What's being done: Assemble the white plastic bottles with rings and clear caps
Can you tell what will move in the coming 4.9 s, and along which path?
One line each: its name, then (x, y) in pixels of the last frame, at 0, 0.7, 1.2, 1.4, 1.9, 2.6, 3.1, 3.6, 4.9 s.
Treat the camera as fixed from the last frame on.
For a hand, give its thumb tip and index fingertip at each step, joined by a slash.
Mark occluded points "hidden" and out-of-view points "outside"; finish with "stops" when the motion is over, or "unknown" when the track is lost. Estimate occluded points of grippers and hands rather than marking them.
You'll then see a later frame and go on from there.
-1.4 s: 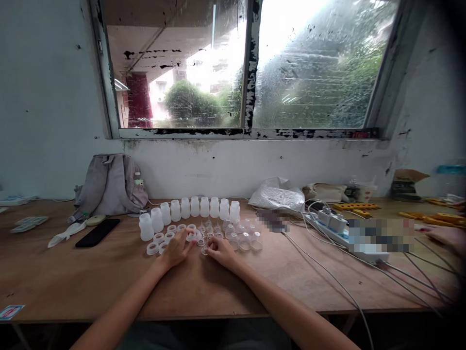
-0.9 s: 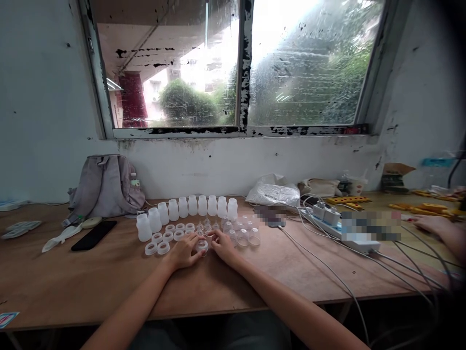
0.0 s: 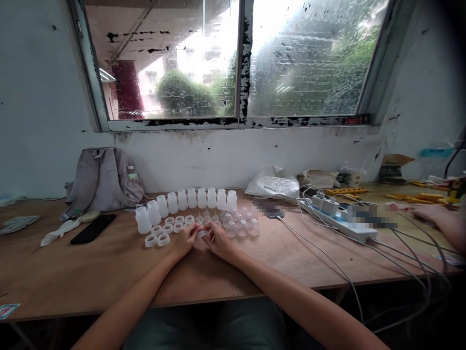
white plastic bottle: (143, 221) (143, 221) (143, 221) (143, 221) (151, 207) (196, 226) stops
white plastic screw ring: (202, 233) (207, 231) (208, 225) (211, 228) (205, 223) stops
clear silicone nipple: (204, 233) (208, 230) (208, 222) (211, 225) (207, 221) (211, 221) stops
left hand: (200, 227)/(203, 230) (199, 242)/(206, 232) (195, 225)/(200, 217) (166, 209)/(167, 200) (159, 209)/(150, 198) (198, 233)/(198, 217) (195, 231)/(197, 217) stops
right hand: (205, 237)/(204, 231) (214, 232)/(213, 229) (216, 228)/(210, 221) (215, 230)/(207, 227) (212, 223)/(207, 217) (213, 221)/(214, 219) (211, 222)/(211, 221) (211, 221)/(213, 222) (213, 220)/(216, 229)

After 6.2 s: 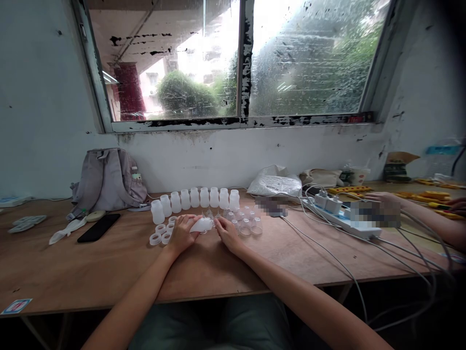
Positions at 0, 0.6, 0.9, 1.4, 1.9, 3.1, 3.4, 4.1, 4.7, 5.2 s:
white plastic bottle: (200, 226) (200, 226) (200, 226) (202, 230) (206, 231) (203, 227) (203, 230) (205, 233) (206, 233) (180, 216)
white plastic screw ring: (209, 224) (209, 224) (209, 224) (211, 226) (213, 227) (211, 222) (211, 226) (215, 229) (215, 230) (186, 207)
clear plastic cap: hidden hidden hidden (233, 227) hidden (232, 209) (225, 223) (222, 226) (219, 228) (188, 203)
left hand: (199, 230)/(202, 217) (198, 231)/(202, 217) (200, 231)/(202, 217) (204, 236)/(206, 220) (207, 236)/(209, 221) (205, 231)/(206, 221) (207, 234)/(208, 224) (208, 239)/(210, 226) (210, 238)/(209, 227) (182, 223)/(180, 212)
right hand: (216, 219)/(219, 230) (209, 228)/(209, 219) (209, 227)/(209, 217) (211, 226)/(209, 221) (213, 223)/(213, 228) (235, 202)/(236, 207) (227, 217)/(227, 221) (227, 221)/(226, 225) (223, 221)/(226, 227) (215, 207)/(213, 207)

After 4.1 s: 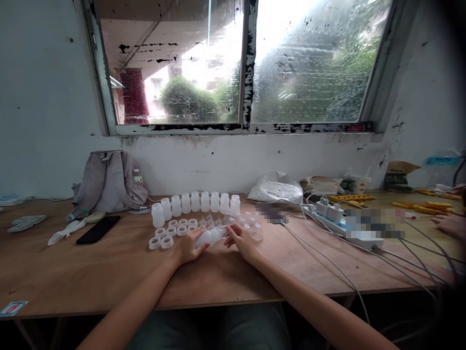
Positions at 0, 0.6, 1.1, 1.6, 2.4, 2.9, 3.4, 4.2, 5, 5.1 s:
white plastic bottle: (206, 238) (206, 238) (181, 220) (147, 220) stops
white plastic screw ring: (216, 234) (215, 235) (187, 211) (146, 209) stops
white plastic screw ring: (167, 242) (167, 242) (167, 242) (167, 242) (168, 240) (208, 236) (207, 241) (217, 226) stops
clear silicone nipple: hidden hidden (221, 234) (221, 234) (221, 234) (215, 237) (212, 238) (218, 225) stops
clear plastic cap: (223, 231) (220, 233) (189, 207) (145, 205) stops
left hand: (209, 244)/(211, 231) (210, 243)/(210, 231) (183, 227)/(181, 216) (154, 221)/(146, 214) (169, 245)/(167, 242) (210, 244)/(210, 231) (212, 250)/(213, 241) (214, 228)/(217, 226) (214, 235)/(214, 233) (214, 235)/(214, 233)
right hand: (228, 226)/(227, 231) (224, 226)/(227, 232) (216, 211)/(214, 212) (218, 225)/(218, 230) (222, 231)/(222, 233) (219, 233)/(211, 231) (220, 235)/(213, 233) (221, 225)/(221, 227) (220, 231)/(219, 225) (220, 231)/(219, 225)

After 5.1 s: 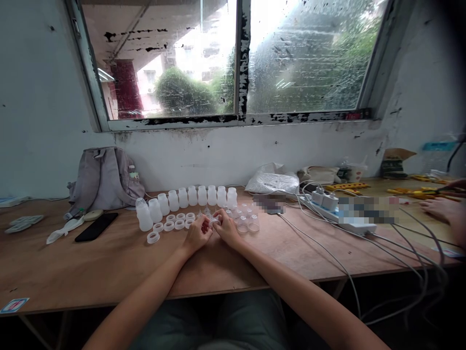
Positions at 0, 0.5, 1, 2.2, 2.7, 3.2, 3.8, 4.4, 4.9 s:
white plastic bottle: (155, 211) (155, 211) (154, 207) (209, 229) (202, 221) (199, 220) (199, 219) (201, 219) (206, 226)
clear silicone nipple: (213, 221) (218, 219) (218, 220) (209, 212) (217, 214) (215, 215) (215, 216) hidden hidden
left hand: (210, 228)/(211, 226) (191, 211)/(189, 205) (160, 203)/(160, 203) (211, 231)/(207, 215) (204, 227)/(201, 212) (201, 225)/(201, 212) (200, 224)/(200, 212) (204, 224)/(203, 215) (213, 233)/(213, 223)
right hand: (217, 224)/(215, 218) (220, 222)/(214, 219) (220, 220)/(215, 219) (219, 214)/(218, 208) (218, 214)/(217, 209) (218, 214)/(219, 213) (218, 212)/(218, 216) (213, 217)/(211, 210) (214, 213)/(211, 215)

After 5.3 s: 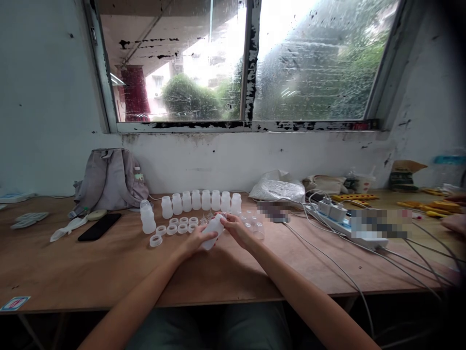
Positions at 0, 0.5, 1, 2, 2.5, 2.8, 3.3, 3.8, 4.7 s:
white plastic bottle: (211, 233) (201, 219) (201, 220) (209, 232) (210, 233) (211, 231) (210, 231) (214, 230) (175, 204)
white plastic screw ring: (218, 223) (205, 210) (206, 210) (217, 222) (218, 223) (218, 223) (218, 222) (213, 219) (173, 192)
clear silicone nipple: hidden (208, 204) (208, 204) (221, 216) hidden hidden hidden hidden hidden
clear plastic cap: hidden hidden (236, 215) (222, 216) (222, 218) (222, 219) (222, 217) (214, 213) (172, 186)
left hand: (217, 232)/(220, 231) (208, 224)/(202, 213) (207, 225)/(203, 216) (214, 237)/(213, 229) (214, 239)/(213, 230) (215, 239)/(213, 230) (215, 235)/(214, 229) (220, 243)/(214, 224) (178, 186)/(171, 185)
right hand: (222, 218)/(216, 216) (230, 216)/(227, 211) (231, 213)/(232, 209) (228, 215)/(223, 209) (227, 216)/(223, 212) (225, 216)/(222, 214) (226, 215)/(221, 211) (217, 225)/(213, 215) (216, 226)/(214, 222)

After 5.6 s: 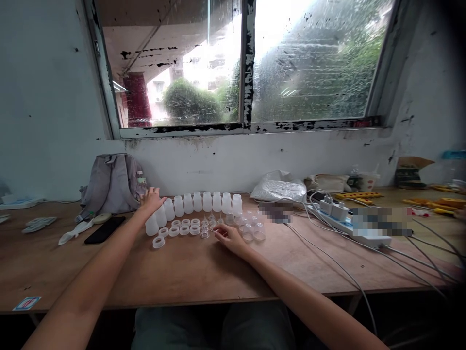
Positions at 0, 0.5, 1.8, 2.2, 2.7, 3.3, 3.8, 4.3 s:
white plastic bottle: (169, 210) (169, 210) (169, 210) (169, 210) (169, 210) (169, 210) (172, 205) (215, 230)
white plastic screw ring: (195, 229) (194, 228) (210, 228) (218, 230) (220, 230) (223, 224) stops
clear silicone nipple: (205, 234) (205, 234) (212, 225) (219, 228) (221, 228) (223, 223) stops
left hand: (167, 197)/(161, 191) (199, 232)/(198, 231) (209, 220)/(210, 222) (215, 226)/(217, 225) (216, 235)/(219, 230) (182, 208)/(178, 201) (179, 206)/(177, 206) (211, 221)/(213, 217)
right hand: (215, 232)/(213, 232) (208, 247)/(203, 236) (217, 233)/(215, 223) (223, 227)/(225, 227) (224, 230)/(226, 228) (227, 228)/(220, 224) (225, 226)/(220, 224) (224, 221)/(219, 218)

